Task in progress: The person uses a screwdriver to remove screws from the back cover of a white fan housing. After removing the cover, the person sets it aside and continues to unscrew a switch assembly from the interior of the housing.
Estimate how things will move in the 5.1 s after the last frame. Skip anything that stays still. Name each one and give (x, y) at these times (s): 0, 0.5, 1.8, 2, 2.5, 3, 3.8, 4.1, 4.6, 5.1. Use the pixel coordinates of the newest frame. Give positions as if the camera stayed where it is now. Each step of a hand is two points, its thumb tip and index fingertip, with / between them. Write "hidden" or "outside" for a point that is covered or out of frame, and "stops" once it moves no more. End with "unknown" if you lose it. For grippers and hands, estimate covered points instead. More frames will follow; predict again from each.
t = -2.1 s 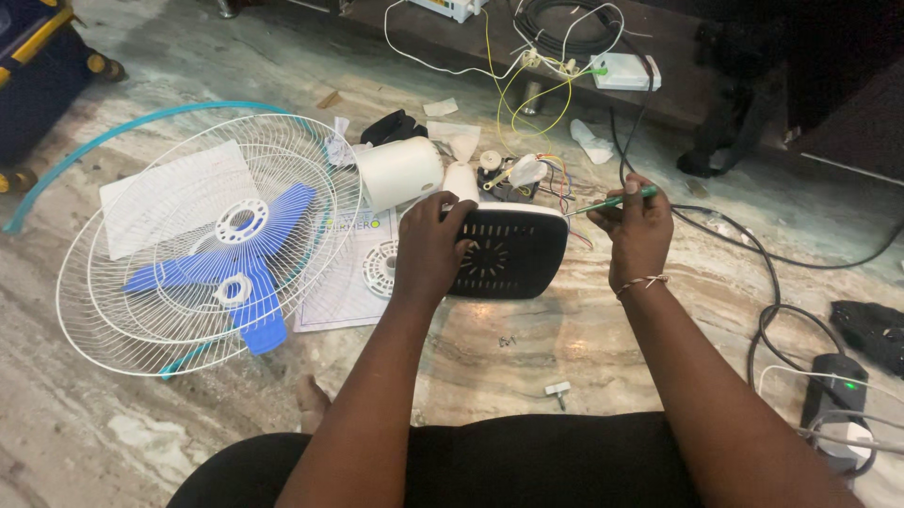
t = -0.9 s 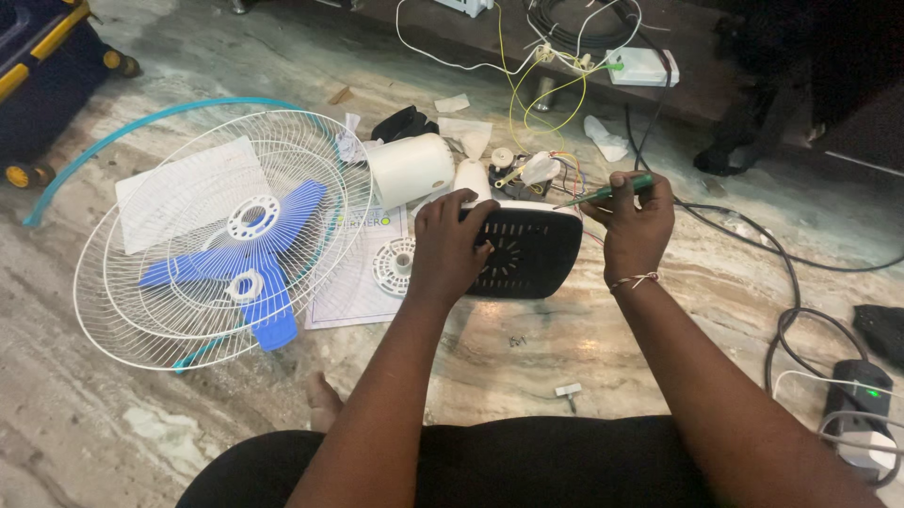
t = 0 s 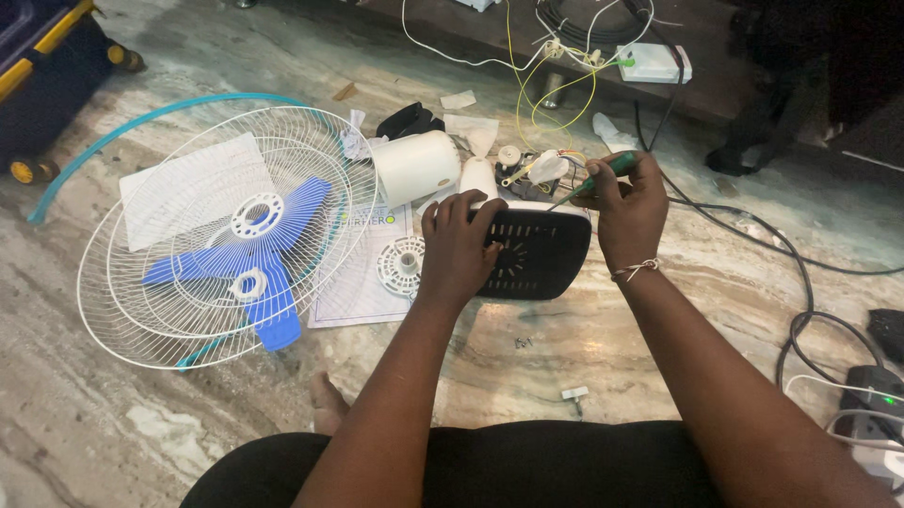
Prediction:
green-handled screwdriver: (592, 183) (606, 181) (600, 192) (594, 193) (584, 207) (612, 210) (686, 219) (678, 224) (668, 230) (642, 242)
black vented cover: (528, 255) (531, 256) (535, 263) (531, 265) (526, 285) (528, 305) (561, 205) (724, 127) (656, 198) (642, 246)
white fan housing: (523, 206) (523, 206) (523, 206) (523, 206) (523, 206) (523, 206) (523, 206) (512, 248) (514, 245) (521, 240)
left hand: (497, 249)/(501, 204) (496, 249)/(499, 205) (495, 249)/(495, 206) (486, 243)/(486, 207) (495, 255)/(485, 230) (478, 279)/(482, 269) (431, 197)/(425, 200) (454, 247)/(428, 229) (443, 246)/(433, 247) (455, 226)/(445, 232)
right hand: (592, 161)/(603, 165) (601, 164)/(619, 165) (607, 177)/(613, 179) (600, 181)/(607, 180) (584, 197)/(593, 195) (628, 190)/(625, 195) (661, 195)/(664, 201) (764, 204)/(741, 212) (660, 237)/(676, 235) (627, 290)/(636, 283)

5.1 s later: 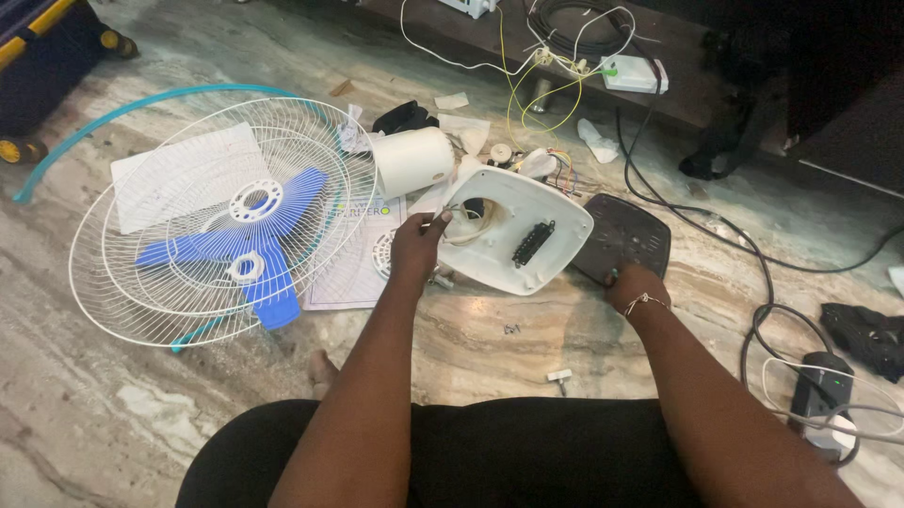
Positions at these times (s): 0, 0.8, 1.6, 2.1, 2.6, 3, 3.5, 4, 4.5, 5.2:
green-handled screwdriver: (623, 237) (589, 253) (592, 242) (586, 237) (575, 231) (566, 225) (529, 259) (535, 256) stops
white fan housing: (511, 230) (516, 230) (513, 215) (499, 205) (501, 188) (508, 185) stops
left hand: (448, 216)/(438, 222) (472, 224)/(445, 192) (461, 226)/(447, 228) (449, 226)/(462, 221) (450, 212)/(456, 216) (459, 210)/(465, 212) (457, 205)/(465, 205) stops
right hand: (608, 285)/(616, 279) (568, 243)/(570, 256) (573, 234)/(577, 242) (560, 228)/(560, 244) (600, 209)/(586, 228) (582, 227)/(567, 223) (535, 259)/(513, 265) (546, 254)/(521, 257) stops

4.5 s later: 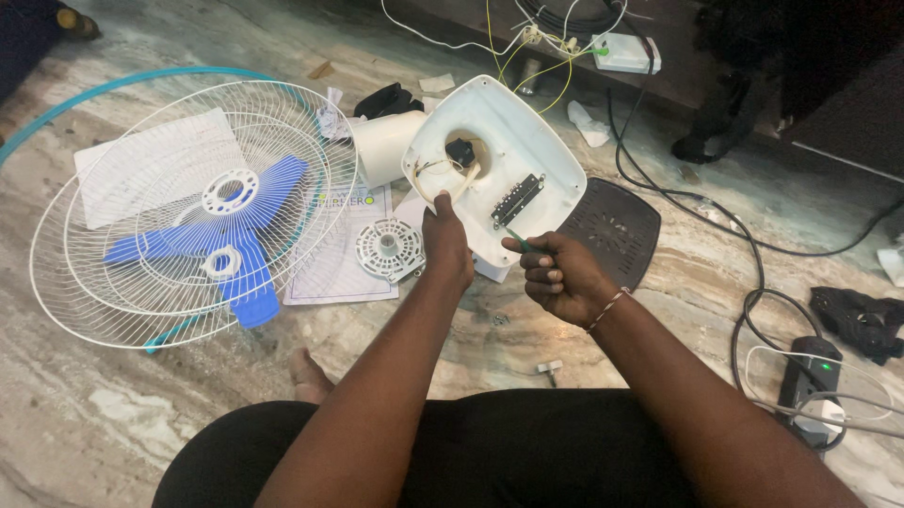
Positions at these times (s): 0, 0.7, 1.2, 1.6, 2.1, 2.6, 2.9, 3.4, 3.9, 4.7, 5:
green-handled screwdriver: (523, 246) (524, 244) (523, 245) (522, 244) (523, 243) (525, 249) (512, 241) (540, 222) (545, 215) (527, 224) (514, 224)
right hand: (533, 243)/(507, 244) (534, 242)/(504, 243) (532, 244)/(504, 243) (532, 243)/(504, 242) (532, 238)/(505, 236) (523, 239)/(504, 242) (514, 243)/(507, 250) (521, 223)/(520, 217) (531, 220)/(534, 209) (517, 234)/(519, 216) (520, 235)/(512, 218)

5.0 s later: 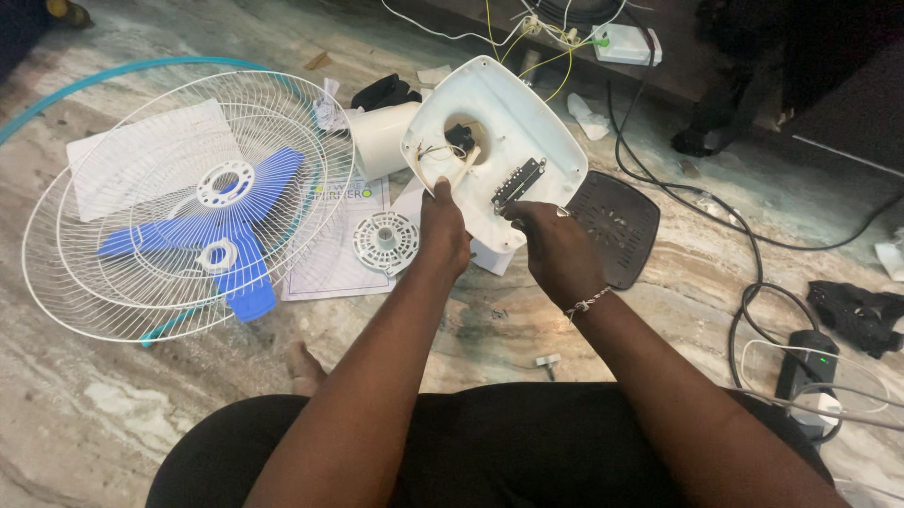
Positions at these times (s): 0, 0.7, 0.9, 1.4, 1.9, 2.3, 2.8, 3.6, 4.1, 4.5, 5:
right hand: (520, 227)/(512, 210) (514, 220)/(507, 206) (523, 213)/(513, 194) (523, 215)/(508, 194) (516, 218)/(510, 198) (507, 226)/(509, 205) (514, 230)/(516, 204) (517, 219)/(535, 179) (518, 221)/(516, 192) (501, 237)/(509, 209) (515, 224)/(507, 199)

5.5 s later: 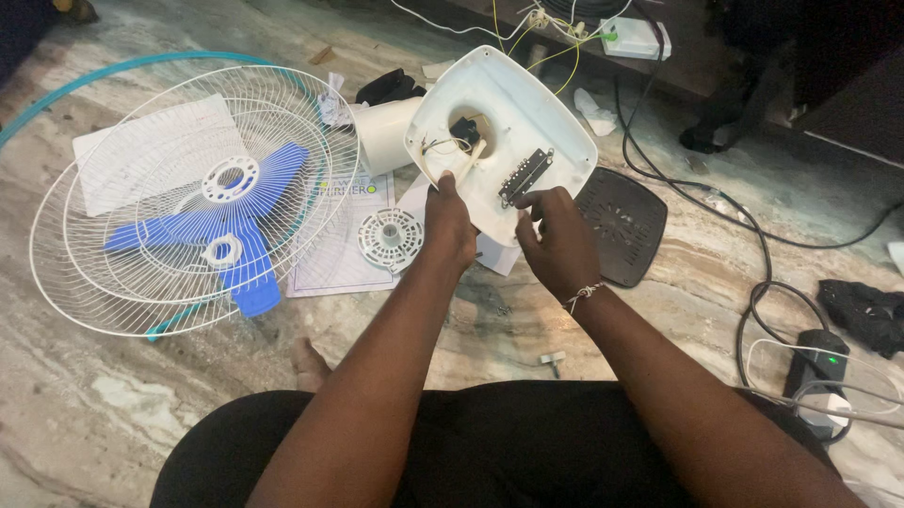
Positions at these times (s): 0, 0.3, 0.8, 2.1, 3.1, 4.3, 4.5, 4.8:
green-handled screwdriver: (531, 212) (519, 210) (521, 211) (556, 223) (521, 291) (580, 262) (570, 268) (565, 271)
white fan housing: (500, 144) (504, 147) (506, 147) (501, 144) (501, 147) (492, 150) (480, 152) (498, 138)
left hand: (446, 175)/(462, 174) (449, 175)/(466, 174) (450, 177)/(464, 174) (445, 173)/(459, 170) (446, 172)/(461, 171) (440, 184)/(455, 195) (482, 212)/(451, 245) (489, 208)/(462, 214)
right hand: (520, 217)/(524, 209) (503, 221)/(514, 208) (507, 217)/(513, 211) (529, 234)/(526, 228) (518, 307)/(513, 300) (554, 200)/(556, 215) (542, 204)/(546, 221) (542, 204)/(543, 226)

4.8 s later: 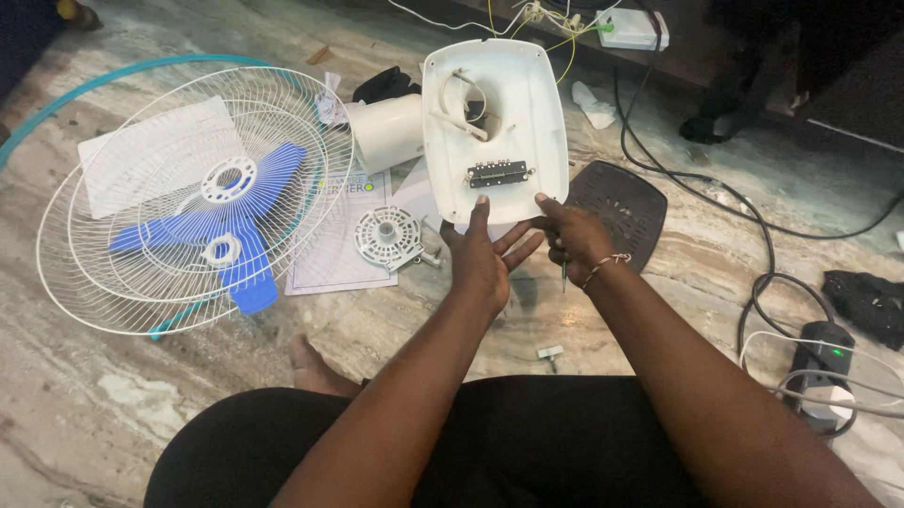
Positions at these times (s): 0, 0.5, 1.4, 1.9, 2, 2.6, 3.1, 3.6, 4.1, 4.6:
green-handled screwdriver: (564, 264) (557, 272) (565, 211) (570, 170) (576, 165) (531, 187) (534, 185) (533, 187) (531, 187) (526, 189)
white fan housing: (494, 133) (485, 136) (468, 135) (473, 135) (474, 136) stops
left hand: (486, 202)/(461, 209) (492, 202)/(467, 199) (487, 198)/(439, 199) (492, 195)/(443, 195) stops
right hand: (540, 198)/(541, 220) (526, 211)/(531, 228) (510, 233)/(503, 241) (562, 171)/(570, 163) (575, 166)/(582, 155) (533, 187)/(540, 174) (536, 189)/(541, 173) (534, 192)/(538, 177) (530, 192)/(535, 175) (525, 195)/(530, 173)

